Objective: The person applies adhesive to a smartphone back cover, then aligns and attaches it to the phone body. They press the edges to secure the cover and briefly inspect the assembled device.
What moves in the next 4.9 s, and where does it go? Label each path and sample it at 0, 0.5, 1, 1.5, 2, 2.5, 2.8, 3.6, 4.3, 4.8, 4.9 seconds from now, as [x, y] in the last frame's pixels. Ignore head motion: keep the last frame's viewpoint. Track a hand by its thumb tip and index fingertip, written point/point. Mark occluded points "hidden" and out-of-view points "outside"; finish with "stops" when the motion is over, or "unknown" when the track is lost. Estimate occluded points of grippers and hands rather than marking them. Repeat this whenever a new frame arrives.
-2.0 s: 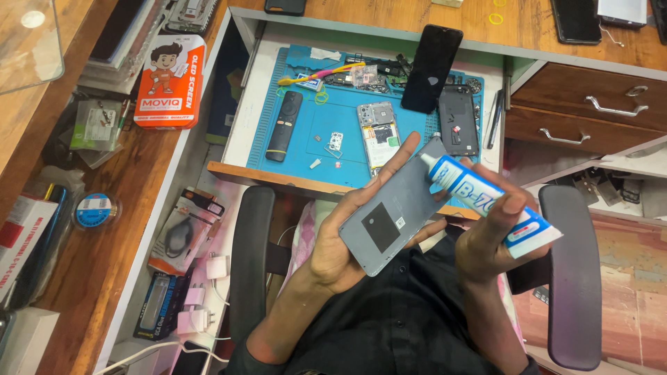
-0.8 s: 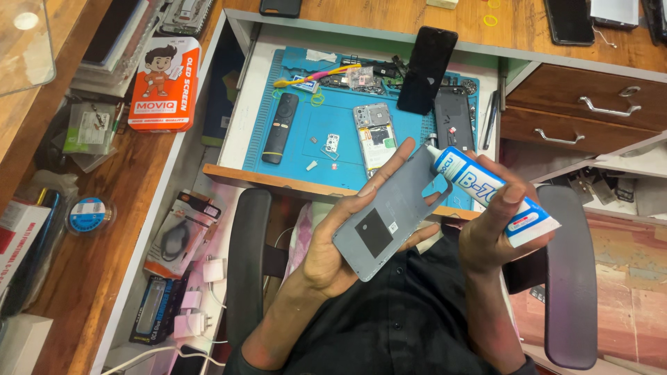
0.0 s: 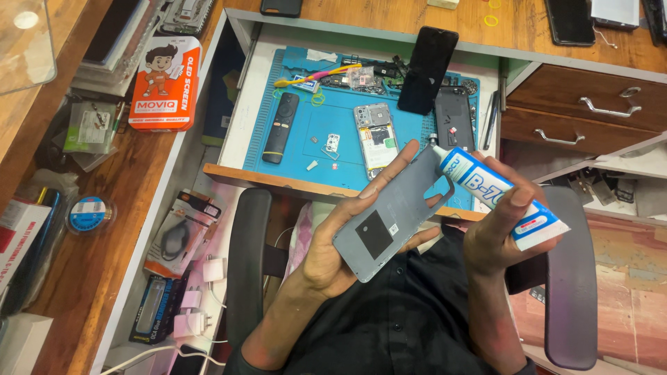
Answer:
phone back cover, blue outside and grey inside: [391, 217] [376, 205] [329, 176] [218, 165] [259, 162] [286, 161] [285, 162] [289, 162] [309, 167] [323, 165] [310, 158]
blue and white B-7000 glue tube: [498, 197] [536, 178] [372, 209] [276, 186] [282, 190] [295, 204] [291, 205] [291, 208] [306, 212] [319, 210] [324, 196]
small white glue cap: [312, 166] [312, 166] [303, 165] [298, 165] [322, 139] [330, 158] [329, 162] [328, 162] [344, 178] [351, 180] [343, 168]
left hand: [368, 190]/[412, 149] [367, 222]/[369, 128] [396, 232]/[382, 185] [305, 200]/[282, 177] [322, 206]/[304, 189] [338, 222]/[327, 193] [338, 223]/[328, 194] [338, 224]/[327, 194] [343, 225]/[328, 203] [357, 220]/[340, 198] [360, 213]/[346, 186]
right hand: [519, 192]/[501, 179] [603, 192]/[545, 155] [411, 186]/[386, 171] [311, 171]/[302, 160] [340, 141]/[337, 133] [350, 159]/[347, 150] [349, 164]/[346, 154] [349, 167]/[342, 152] [352, 176]/[350, 168] [361, 192]/[361, 176] [367, 189]/[353, 172]

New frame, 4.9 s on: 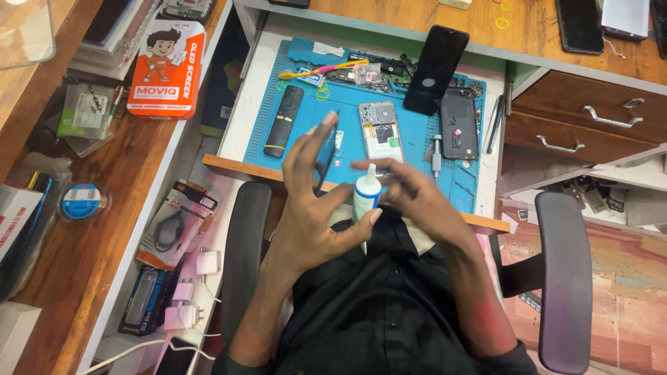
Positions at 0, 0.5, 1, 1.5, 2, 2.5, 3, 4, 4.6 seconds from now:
phone back cover, blue outside and grey inside: [327, 156] [337, 171] [328, 168] [385, 166] [446, 137] [465, 136] [408, 134] [386, 148] [384, 126]
blue and white B-7000 glue tube: [366, 203] [526, 67] [540, 32] stops
small white glue cap: [371, 171] [545, 21] hidden hidden hidden hidden hidden hidden [535, 3]
opened smartphone body with exposed battery: [381, 135] [381, 135] [381, 135] [381, 135] [381, 135] [381, 135] [382, 140] [260, 111] [249, 119]
left hand: [376, 216]/[362, 187] [350, 165]/[361, 140] [306, 151]/[273, 120] [330, 143]/[314, 113] [341, 152]/[336, 127] [343, 147]/[343, 120] [381, 150]/[365, 104] [255, 110]/[258, 85] [252, 107]/[268, 86]
right hand: [380, 191]/[366, 172] [526, 93]/[517, 102] [477, 128]/[493, 108] [441, 164]/[386, 160] [475, 155]/[441, 138] [489, 154]/[460, 131] [387, 165]/[430, 124] [420, 141]/[397, 147] [326, 158]/[330, 132]

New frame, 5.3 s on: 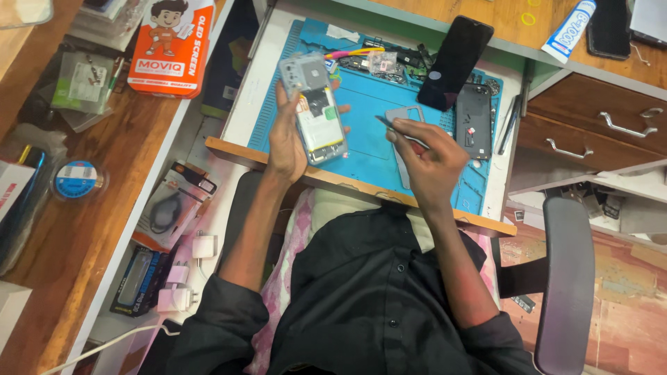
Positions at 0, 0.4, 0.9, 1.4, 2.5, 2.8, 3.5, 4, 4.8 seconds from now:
opened smartphone body with exposed battery: [314, 108] [367, 151] [366, 159] [372, 163] [368, 171] stops
small camera lens cover: [386, 123] [385, 126] [375, 128] [377, 129] [376, 138] stops
left hand: [294, 93]/[306, 67] [348, 139]/[358, 93] [353, 143]/[375, 102] [356, 141]/[377, 107] [368, 144]/[374, 117] [366, 143]/[371, 116] [364, 140]/[380, 120] [365, 140]/[380, 119] [367, 147]/[373, 121]
right hand: [390, 137]/[396, 124] [389, 141]/[394, 137] [379, 147]/[380, 138] [376, 145]/[384, 128] [383, 137]/[379, 124] [382, 134]/[381, 129] [379, 137]/[377, 130] stops

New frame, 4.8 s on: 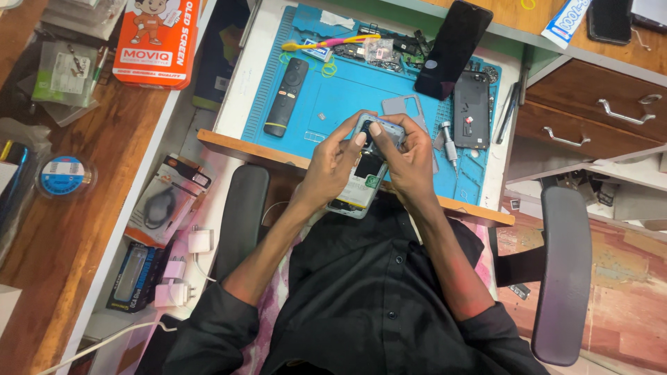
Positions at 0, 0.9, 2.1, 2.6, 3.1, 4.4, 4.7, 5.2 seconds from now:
small camera lens cover: [368, 132] [364, 132] [371, 132] [371, 140] [384, 138] [362, 131] [366, 137] [368, 140]
left hand: [362, 139]/[368, 112] [346, 130]/[366, 115] [368, 148]/[372, 119] [364, 146]/[375, 130] [372, 156]/[330, 82] [359, 141]/[357, 98] [364, 146]/[365, 103] [367, 153]/[366, 107]
right hand: [374, 128]/[372, 125] [363, 146]/[369, 117] [391, 135]/[375, 126] [388, 144]/[375, 137] [392, 150]/[390, 122] [364, 146]/[370, 112] [378, 131]/[369, 120] [374, 133]/[370, 128]

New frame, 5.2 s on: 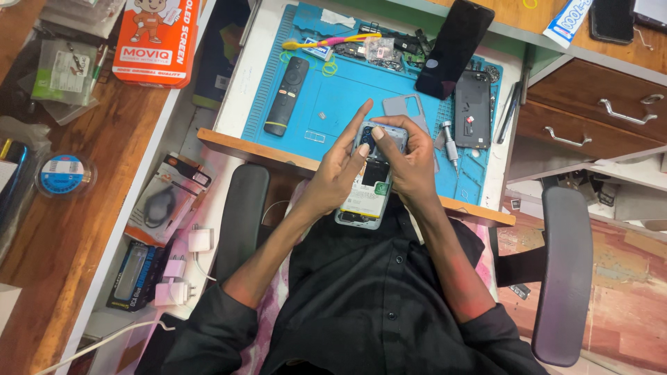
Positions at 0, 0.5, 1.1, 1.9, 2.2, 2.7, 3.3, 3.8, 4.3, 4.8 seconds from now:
phone back cover, blue outside and grey inside: [406, 109] [406, 109] [406, 109] [406, 109] [413, 138] [412, 136] [457, 131] [457, 146] [452, 148] [450, 150]
opened smartphone body with exposed battery: [370, 175] [372, 175] [390, 171] [388, 195] [372, 198] [374, 200] [370, 188] [360, 185] [360, 190] [359, 192]
small camera lens cover: [369, 139] [373, 144] [381, 150] [393, 160] [363, 157] [359, 160] [349, 151] [336, 150] stops
left hand: [368, 152]/[367, 105] [372, 155]/[365, 101] [392, 178]/[383, 143] [388, 177]/[378, 144] [361, 170]/[358, 152] [363, 176]/[352, 144] [353, 164]/[357, 148] [343, 162]/[317, 125] [346, 166]/[326, 136] [346, 167]/[327, 132]
right hand: [376, 132]/[372, 127] [380, 139]/[374, 129] [407, 164]/[398, 151] [400, 152]/[390, 143] [417, 145]/[430, 129] [407, 158]/[437, 133] [458, 155]/[453, 126] [488, 161]/[460, 133] [481, 164]/[455, 136] [480, 165]/[453, 140]

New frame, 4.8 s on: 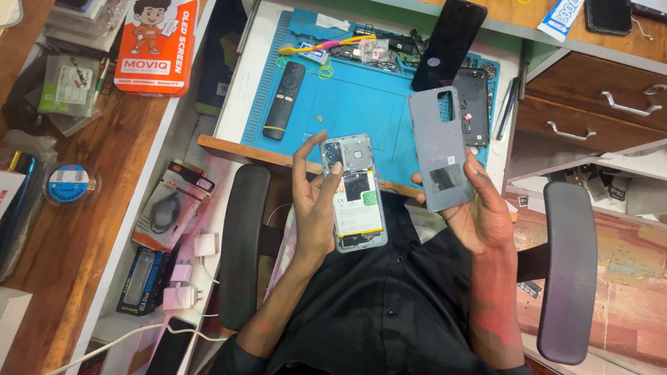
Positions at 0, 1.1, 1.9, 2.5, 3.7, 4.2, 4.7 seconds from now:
phone back cover, blue outside and grey inside: [441, 148] [444, 145] [366, 185] [363, 185] [364, 187] [433, 142] [441, 143]
opened smartphone body with exposed battery: [354, 193] [362, 200] [364, 190] [362, 189] [362, 191] [374, 205] [377, 210]
small camera lens cover: [333, 154] [338, 164] [339, 161] [340, 164] [338, 165] [350, 172] [353, 173]
left hand: [340, 168]/[321, 134] [313, 156]/[348, 132] [310, 156]/[346, 124] [319, 158]/[343, 123] [338, 163]/[356, 142] [366, 185]/[348, 137] [366, 179]/[363, 148]
right hand: [475, 162]/[448, 138] [488, 162]/[435, 141] [362, 228]/[389, 172] [357, 235]/[380, 178] [357, 228]/[392, 179] [415, 204]/[458, 152] [431, 201]/[459, 150]

